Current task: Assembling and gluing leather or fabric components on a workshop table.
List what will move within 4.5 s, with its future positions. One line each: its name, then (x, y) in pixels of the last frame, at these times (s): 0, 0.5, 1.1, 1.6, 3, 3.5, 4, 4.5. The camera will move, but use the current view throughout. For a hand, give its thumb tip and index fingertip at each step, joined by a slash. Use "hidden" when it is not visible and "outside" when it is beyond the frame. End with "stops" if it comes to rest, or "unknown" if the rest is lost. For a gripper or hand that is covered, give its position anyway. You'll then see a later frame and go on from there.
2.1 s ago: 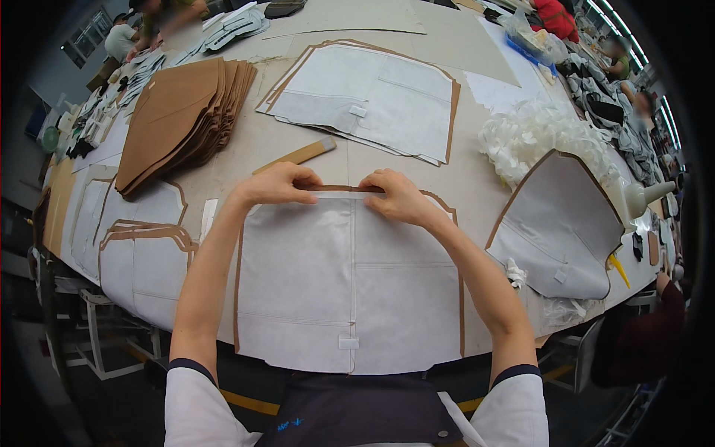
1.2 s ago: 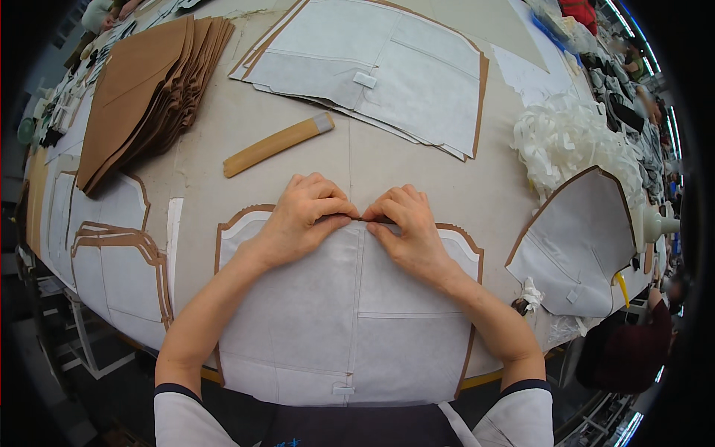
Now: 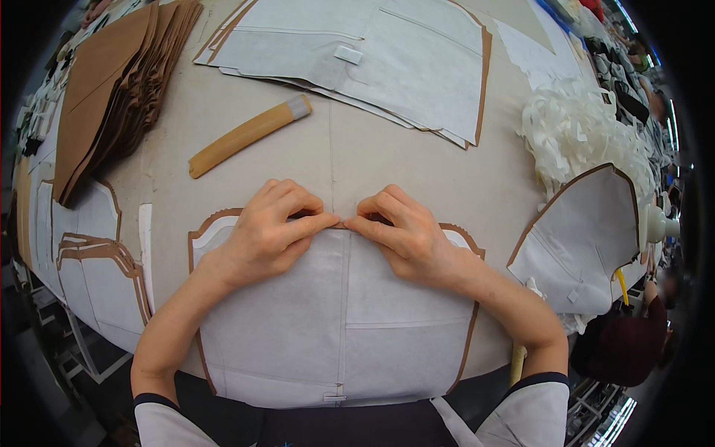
left hand: (306, 229)/(332, 217) (312, 235)/(336, 223) (310, 237)/(339, 221) (316, 244)/(342, 226) (327, 247)/(340, 222) (327, 242)/(348, 217) (329, 249)/(349, 231) (335, 253)/(351, 238)
right hand: (372, 236)/(350, 218) (364, 241)/(356, 225) (366, 245)/(354, 226) (381, 242)/(365, 223) (385, 241)/(375, 225) (431, 240)/(418, 227) (421, 227)/(415, 223) (386, 232)/(378, 223)

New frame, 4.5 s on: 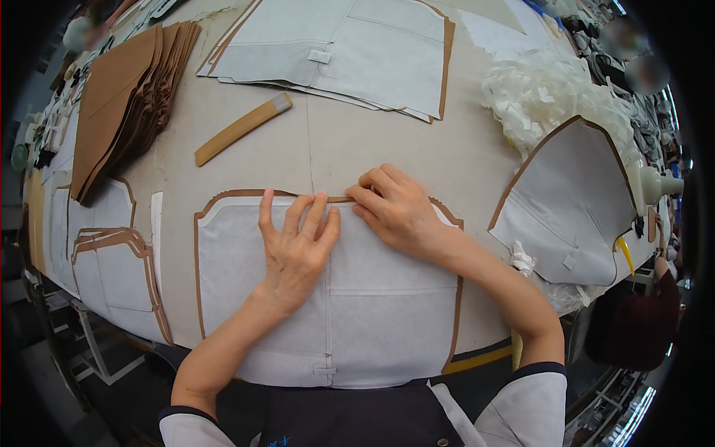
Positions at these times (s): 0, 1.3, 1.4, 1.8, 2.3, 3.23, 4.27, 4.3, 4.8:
white-backed leather panel with brown edges: (327, 295) (327, 293) (328, 294) (332, 294) (337, 294) (347, 289) (344, 298) stops
left hand: (321, 227)/(332, 210) (321, 230)/(337, 199) (323, 232)/(340, 201) (333, 229)/(353, 196) (348, 225)/(376, 197) (409, 227)/(429, 200) (428, 225)/(440, 222) (427, 224)/(440, 222) (420, 221)/(442, 224)
right hand: (364, 204)/(355, 194) (387, 214)/(369, 200) (394, 215)/(376, 201) (413, 213)/(400, 203) (420, 213)/(405, 201) (456, 242)/(461, 217) (451, 240)/(449, 235) (451, 240)/(449, 235) (456, 251)/(453, 239)

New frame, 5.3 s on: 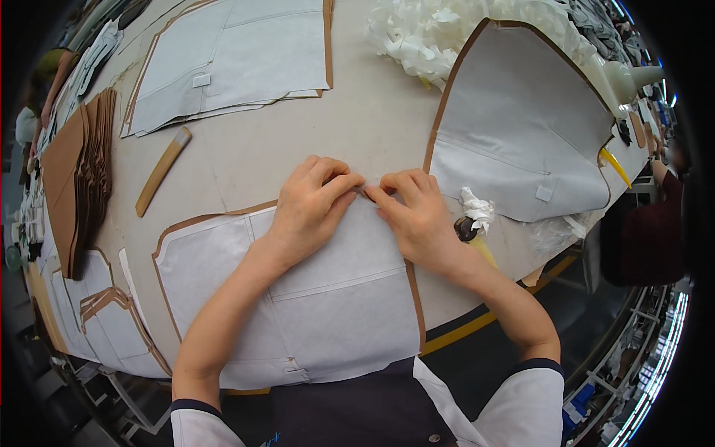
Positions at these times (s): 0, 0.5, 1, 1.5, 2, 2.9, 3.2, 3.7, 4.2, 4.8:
flat bamboo folding tool with gray tape: (162, 170) (162, 170) (162, 170) (168, 174) (385, 139) (420, 149) (412, 144) (385, 126) (355, 118) (312, 125)
left hand: (346, 195)/(358, 177) (324, 218)/(317, 186) (328, 216)/(333, 181) (345, 219)/(352, 191) (335, 218)/(342, 188) (337, 230)/(349, 197) (336, 231)/(350, 198) (336, 229)/(346, 198) (332, 235)/(344, 203) (330, 241)/(339, 212)
right hand: (384, 214)/(373, 191) (399, 208)/(382, 190) (376, 205)/(367, 189) (181, 176)/(170, 168) (393, 162)/(374, 114) (409, 184)/(379, 181) (400, 182)/(375, 180) (381, 169)/(364, 174) (373, 174)/(356, 175) (338, 187)/(343, 180)

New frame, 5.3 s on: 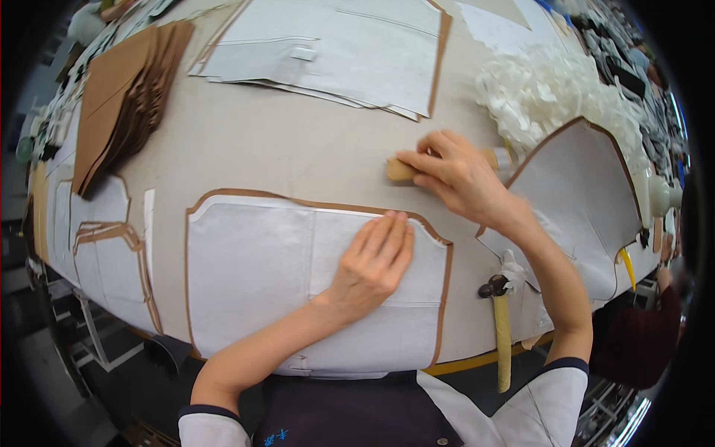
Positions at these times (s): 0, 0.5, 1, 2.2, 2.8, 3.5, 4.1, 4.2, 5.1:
white-backed leather panel with brown edges: (311, 291) (303, 297) (289, 302) (282, 294) (286, 294) (306, 288) stops
flat bamboo folding tool with gray tape: (449, 165) (438, 166) (438, 166) (438, 166) (438, 166) (440, 165) (378, 170) (364, 161) (350, 146)
left hand: (396, 256)/(406, 231) (226, 261)/(225, 243) (206, 236)/(200, 221) (208, 241)/(205, 210) (202, 240)/(202, 210) (234, 230)/(231, 205) (308, 244)/(307, 211) (307, 246)/(304, 212) (309, 252)/(303, 215)
right hand: (419, 181)/(403, 162) (275, 198)/(269, 177) (222, 200)/(221, 199) (233, 202)/(211, 201) (228, 215)/(209, 211) (431, 177)/(422, 144) (361, 198)/(340, 181) (355, 198)/(331, 184) (349, 183)/(325, 182)

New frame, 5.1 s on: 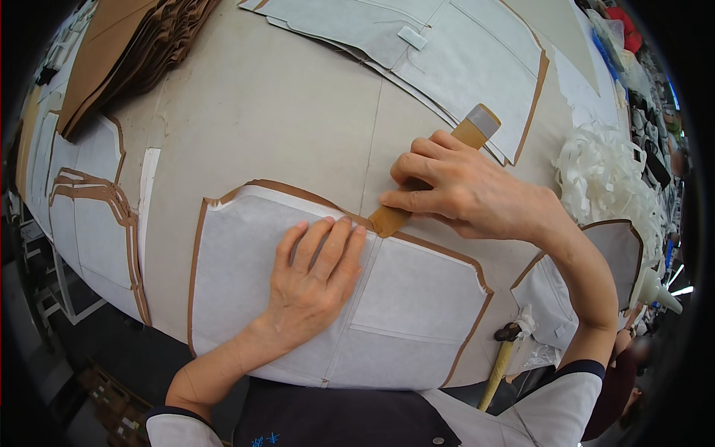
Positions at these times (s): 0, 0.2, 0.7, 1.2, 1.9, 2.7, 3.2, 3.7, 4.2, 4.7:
white-backed leather panel with brown edges: (343, 307) (343, 308) (335, 306) (326, 309) (341, 315) stops
flat bamboo folding tool with gray tape: (436, 171) (435, 171) (472, 179) stops
left hand: (349, 269)/(358, 231) (350, 267)/(355, 229) (322, 248)/(326, 216) (277, 194)/(283, 179) (267, 197)/(281, 187) (342, 231)/(367, 213) (333, 239)/(352, 225) (325, 235)/(352, 215) (319, 233)/(354, 212) (315, 240)/(359, 218)
right hand: (421, 211)/(397, 204) (421, 210)/(397, 203) (346, 221)/(341, 190) (311, 199)/(296, 182) (388, 242)/(375, 217) (384, 232)/(386, 222) (386, 233)/(380, 224) (381, 228)/(379, 222) (390, 241)/(374, 217) (386, 245)/(376, 220)

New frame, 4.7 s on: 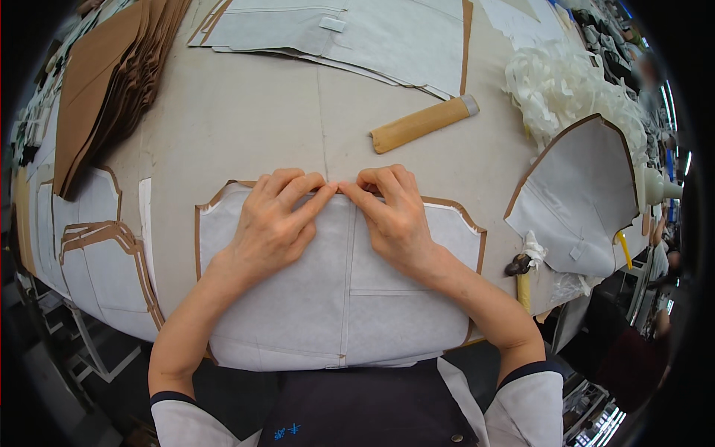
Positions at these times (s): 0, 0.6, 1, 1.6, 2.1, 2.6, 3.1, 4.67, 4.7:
white-backed leather panel with brown edges: (344, 284) (345, 283) (346, 284) (345, 286) (344, 285) (346, 286) (340, 284) (309, 279) (308, 278)
flat bamboo folding tool with gray tape: (425, 123) (425, 123) (425, 123) (425, 123) (425, 123) (425, 123) (425, 123) (265, 117) (263, 117)
left hand: (299, 219)/(330, 186) (304, 224)/(339, 189) (304, 219)/(341, 188) (310, 233)/(332, 206) (309, 227)/(343, 196) (314, 233)/(346, 195) (325, 237)/(348, 204) (290, 245)/(265, 205) (290, 246)/(265, 206)
right hand: (365, 207)/(345, 184) (371, 217)/(363, 189) (373, 217)/(358, 190) (375, 222)/(364, 198) (374, 221)/(369, 203) (373, 223)/(367, 203) (372, 222)/(357, 201) (282, 154)/(256, 158) (280, 155)/(255, 158)

